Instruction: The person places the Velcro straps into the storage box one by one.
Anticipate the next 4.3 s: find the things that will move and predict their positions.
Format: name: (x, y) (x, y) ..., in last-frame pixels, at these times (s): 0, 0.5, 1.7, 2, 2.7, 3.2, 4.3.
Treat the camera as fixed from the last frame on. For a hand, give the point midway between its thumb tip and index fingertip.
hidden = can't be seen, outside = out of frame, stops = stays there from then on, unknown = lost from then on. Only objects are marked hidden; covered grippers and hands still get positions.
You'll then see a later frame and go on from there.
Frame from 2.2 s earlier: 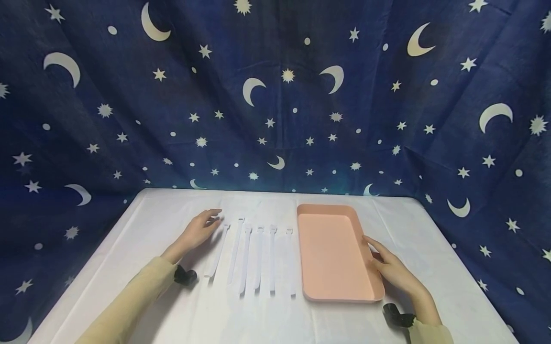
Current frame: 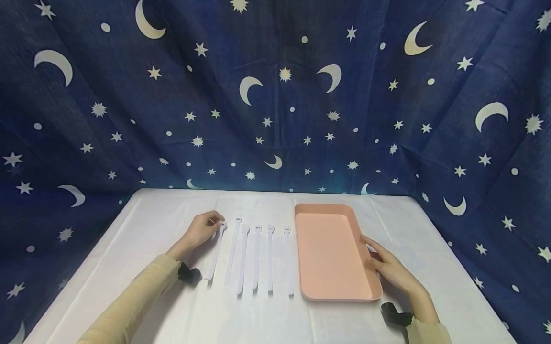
white Velcro strap: (216, 251) (216, 252) (215, 250) (215, 251) (215, 255) (219, 252) (243, 246)
left hand: (221, 223) (221, 222) (218, 219) (216, 219) (218, 217) (222, 214) (247, 206)

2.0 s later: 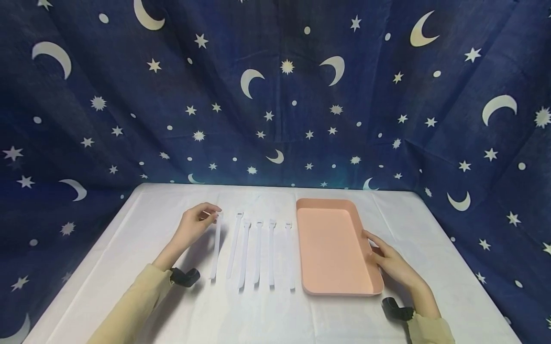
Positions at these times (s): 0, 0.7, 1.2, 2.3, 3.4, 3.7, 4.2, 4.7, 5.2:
white Velcro strap: (216, 247) (216, 250) (220, 248) (244, 242) (270, 241) (278, 242) (297, 245) (315, 247) (330, 244)
left hand: (218, 214) (219, 212) (223, 209) (248, 202) (277, 199) (287, 200) (309, 202) (330, 204) (344, 201)

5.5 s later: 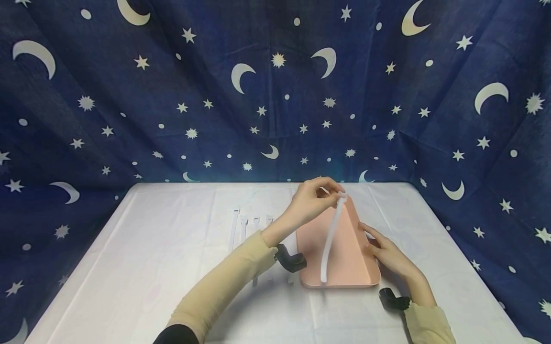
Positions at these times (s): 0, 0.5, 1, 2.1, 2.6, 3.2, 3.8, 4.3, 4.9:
white Velcro strap: (330, 238) (337, 240) (344, 237) (353, 239) stops
left hand: (344, 195) (349, 196) (351, 195) (350, 203) (349, 210) stops

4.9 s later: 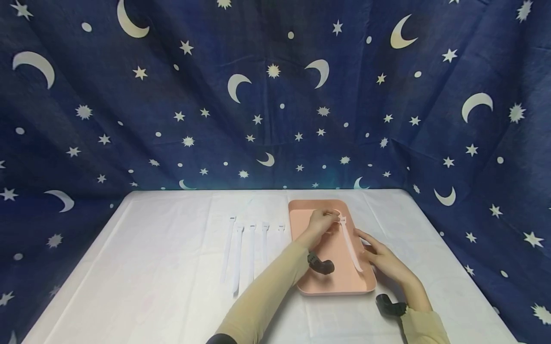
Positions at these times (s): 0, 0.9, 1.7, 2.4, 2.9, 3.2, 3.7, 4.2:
left hand: (342, 217) (339, 217) (314, 224) (287, 219) (269, 214) (257, 210) (240, 204) (230, 204)

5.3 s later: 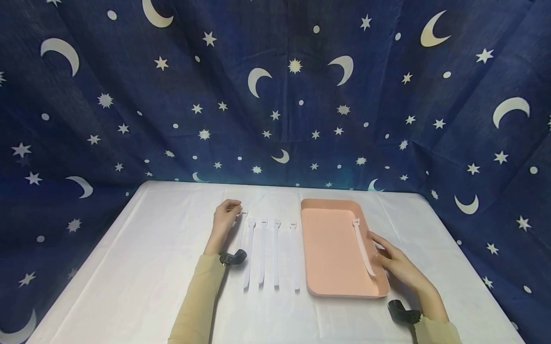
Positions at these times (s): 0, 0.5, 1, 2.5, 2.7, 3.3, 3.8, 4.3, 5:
white Velcro strap: (238, 245) (240, 244) (240, 244) (242, 240) (242, 239) (240, 238) (241, 237) (250, 244) (259, 250)
left hand: (241, 206) (242, 208) (243, 209) (243, 206) (243, 204) (241, 199) (240, 191) (246, 190) (264, 193)

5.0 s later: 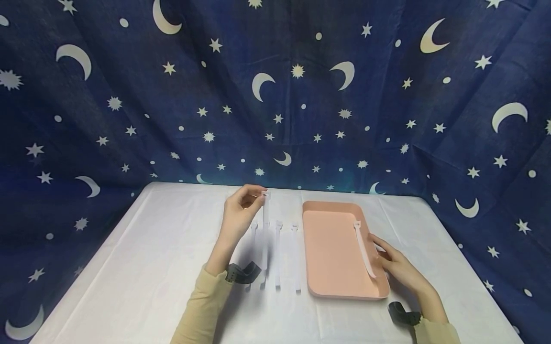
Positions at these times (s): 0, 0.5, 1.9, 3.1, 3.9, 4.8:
white Velcro strap: (264, 233) (277, 241) (314, 257) (346, 249) (351, 248) (355, 250)
left hand: (266, 194) (280, 201) (321, 216) (351, 208) (356, 211) (352, 216)

